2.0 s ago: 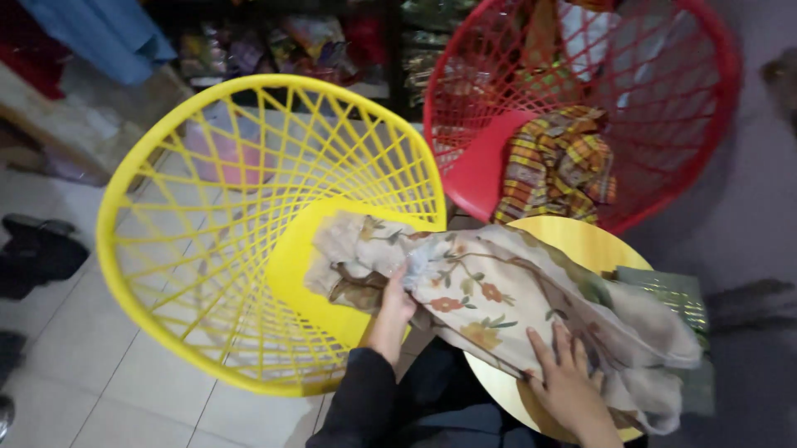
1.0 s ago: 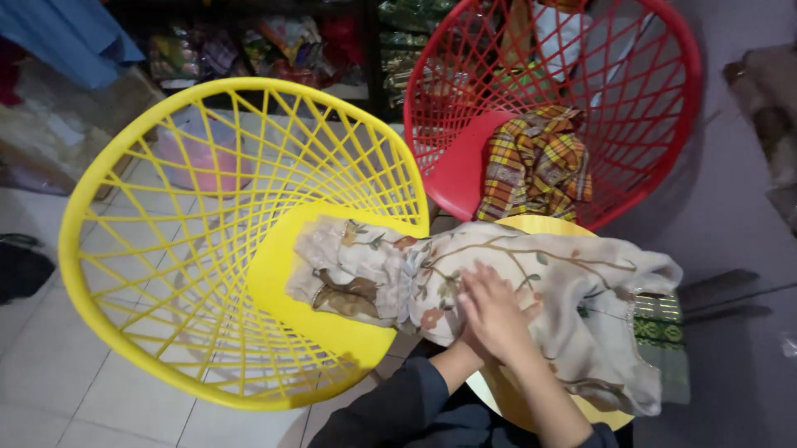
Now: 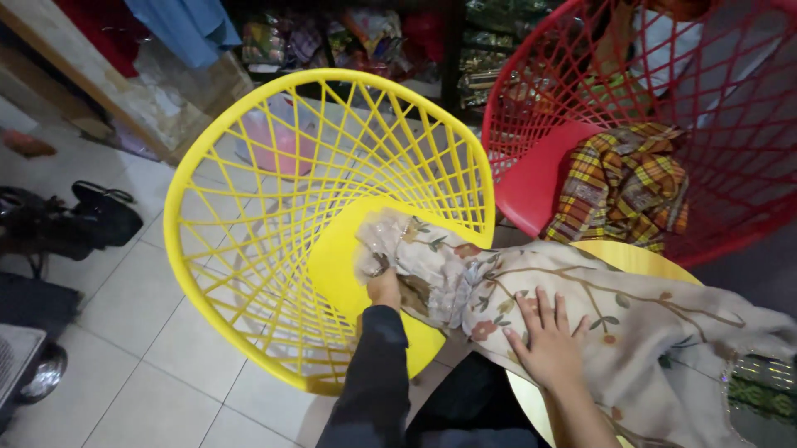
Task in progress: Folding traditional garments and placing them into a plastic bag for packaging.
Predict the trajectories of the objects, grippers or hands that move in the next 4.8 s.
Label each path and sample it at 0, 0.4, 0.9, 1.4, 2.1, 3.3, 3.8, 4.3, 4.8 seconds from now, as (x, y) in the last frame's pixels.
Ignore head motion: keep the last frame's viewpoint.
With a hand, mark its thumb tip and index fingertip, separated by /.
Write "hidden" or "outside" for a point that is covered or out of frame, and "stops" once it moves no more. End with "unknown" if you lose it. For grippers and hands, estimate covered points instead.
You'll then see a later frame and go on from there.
beige floral blouse: (560, 314) (598, 321) (612, 341) (604, 339) (551, 324) (575, 348) (644, 314) (605, 331) (577, 336)
left hand: (394, 264)/(381, 273) (476, 305)/(468, 270) (520, 356)/(535, 319) (470, 283)/(484, 268) (418, 275)/(421, 259) (598, 271)/(575, 274) (576, 244)/(582, 229) (576, 241)/(592, 239) (511, 304)/(481, 277)
right hand: (506, 331)/(520, 292) (512, 332)/(537, 292) (556, 336)/(578, 311) (505, 328)/(525, 296) (478, 368)/(494, 312) (631, 427)/(618, 407) (667, 408)/(698, 385) (541, 353)/(549, 322) (748, 403)/(775, 382)

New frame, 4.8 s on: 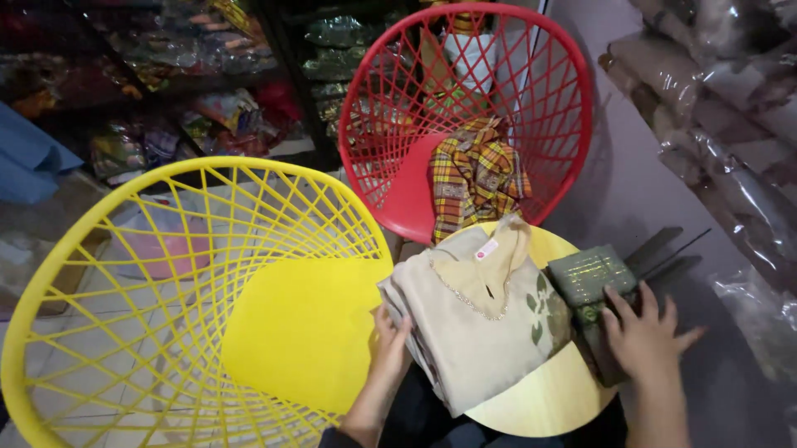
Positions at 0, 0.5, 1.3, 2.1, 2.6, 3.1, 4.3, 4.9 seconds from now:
beige floral blouse: (473, 317) (468, 290) (461, 296) (459, 289) (457, 295) (467, 289) (459, 285) (459, 285)
folded green patterned cloth: (595, 301) (568, 309) (574, 312) (564, 300) (564, 293) (568, 285) stops
left hand: (409, 315)/(381, 302) (428, 262)/(419, 231) (437, 266)/(422, 235) (495, 312)/(485, 272) (484, 310)/(469, 265) (460, 335)/(442, 293) outside outside
right hand: (596, 312)/(604, 286) (564, 323)/(573, 295) (479, 263)/(491, 235) (548, 302)/(554, 273) (541, 299)/(552, 270) (478, 345)/(489, 310) outside outside

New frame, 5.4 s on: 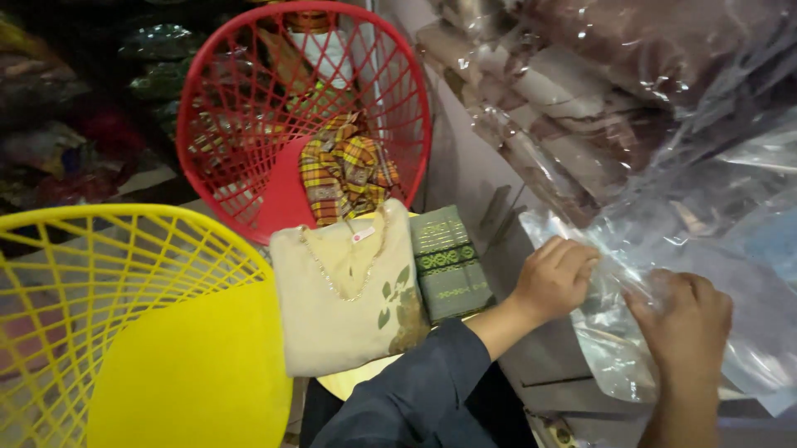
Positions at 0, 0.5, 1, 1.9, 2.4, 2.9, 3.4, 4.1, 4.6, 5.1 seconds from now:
clear plastic bag: (648, 292) (528, 276) (395, 276) (362, 285) (360, 283) (357, 280) (361, 279) (345, 270) (334, 293) (326, 294)
left hand: (593, 260)/(595, 255) (443, 230)/(448, 228) (290, 234)/(296, 228) (296, 272)/(310, 270) (316, 284)/(342, 277) (301, 278)/(282, 266) (297, 250)/(287, 239) (332, 324)/(300, 308) (290, 299)/(271, 283) (309, 300)/(277, 296)
right hand: (631, 297)/(658, 282) (637, 300)/(656, 281) (608, 289)/(646, 268) (379, 339)/(376, 296) (383, 339)/(378, 298) (407, 307)/(417, 278) (470, 278)/(482, 268) (430, 292)/(438, 291) (422, 335)/(419, 326) (403, 294)/(409, 279)

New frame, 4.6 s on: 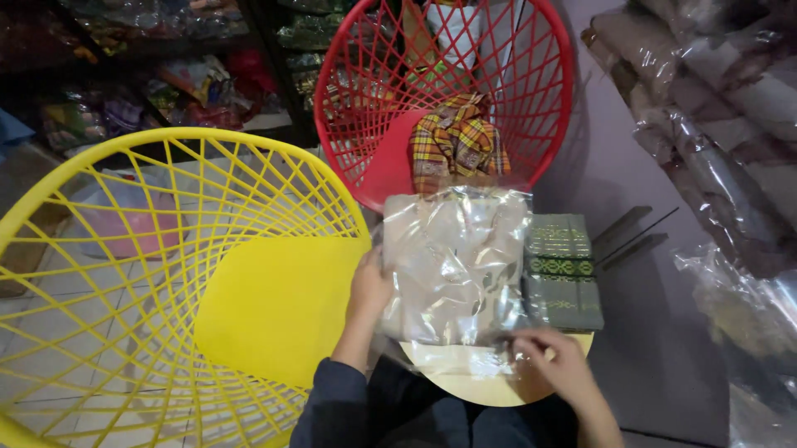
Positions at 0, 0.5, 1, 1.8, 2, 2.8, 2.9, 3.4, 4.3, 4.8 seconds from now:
beige floral blouse: (453, 270) (451, 271) (435, 280) (629, 250) (635, 238) (457, 305) (456, 307) (488, 300) (634, 323) (641, 323)
clear plastic bag: (456, 276) (438, 274) (426, 292) (450, 282) (471, 294) (443, 293) (443, 293) (443, 293) (456, 278) (450, 288)
left hand: (393, 268)/(378, 247) (405, 273)/(376, 261) (388, 292)/(369, 264) (420, 274)/(376, 231) (444, 277)/(386, 239) (429, 303)/(396, 266) (434, 303)/(401, 258) (494, 388)/(490, 322) (428, 313)/(427, 309) (456, 320)/(432, 306)
right hand: (521, 343)/(518, 334) (503, 296)/(513, 282) (472, 291)/(508, 271) (682, 307)/(703, 273) (686, 310)/(707, 266) (494, 314)/(528, 271) (487, 318)/(506, 272) (487, 298)/(489, 284) (649, 348)/(645, 325) (641, 359)/(632, 328)

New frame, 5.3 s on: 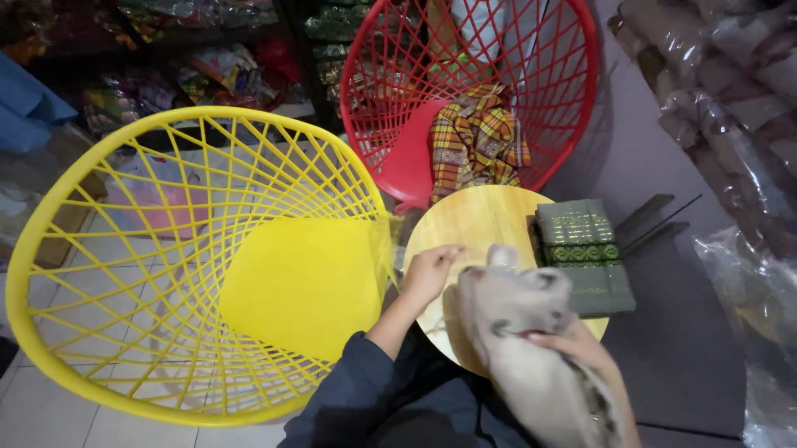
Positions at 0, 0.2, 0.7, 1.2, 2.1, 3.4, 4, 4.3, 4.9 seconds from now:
beige floral blouse: (533, 342) (511, 342) (505, 305) (527, 285) (527, 261) (480, 284) (493, 290) (486, 290) (472, 297)
clear plastic bag: (455, 255) (458, 249) (493, 224) (529, 217) (528, 229) (492, 287) (497, 304) (490, 302) (478, 307)
left hand: (460, 256)/(464, 253) (480, 263)/(489, 252) (472, 311)/(484, 289) (456, 311)/(451, 291) (516, 335)/(489, 271) (418, 307)/(445, 287) (439, 331)/(456, 314) (429, 302)/(409, 282) (420, 297)/(392, 264)
right hand: (537, 339)/(532, 307) (497, 334)/(492, 316) (520, 285)/(522, 270) (521, 267)/(516, 259) (536, 263)/(537, 249) (515, 269)/(525, 230) (435, 304)/(431, 280) (437, 309)/(428, 286) (451, 290)/(484, 234)

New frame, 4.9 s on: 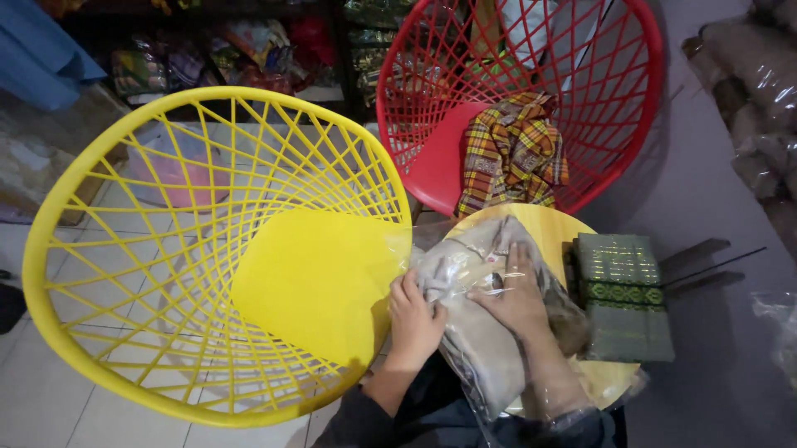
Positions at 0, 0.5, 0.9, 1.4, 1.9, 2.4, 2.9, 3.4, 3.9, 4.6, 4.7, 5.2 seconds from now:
beige floral blouse: (492, 309) (500, 307) (496, 307) (497, 292) (490, 287) (497, 296) (487, 286) (492, 287) (500, 264) (490, 273) stops
clear plastic bag: (501, 321) (510, 321) (506, 321) (502, 308) (497, 309) (501, 311) (491, 304) (497, 310) (504, 290) (497, 301) stops
left hand: (439, 302)/(415, 265) (507, 268)/(511, 242) (460, 251)/(450, 221) (505, 399)/(521, 365) (491, 372)/(493, 335) (459, 280)/(426, 247) (498, 376)/(508, 330) (440, 294)/(407, 262) (566, 323)/(579, 268) (517, 328)/(522, 287) (517, 327)/(523, 288) (524, 325)/(511, 262)
right hand: (469, 298)/(511, 245) (491, 327)/(504, 283) (518, 358)/(554, 313) (508, 390)/(489, 340) (476, 354)/(467, 317) (483, 384)/(464, 331) (481, 359)/(473, 318) (496, 367)/(501, 305) (520, 315)/(497, 301) (648, 337)/(656, 337) (641, 328)/(660, 342) (639, 311)/(677, 293)

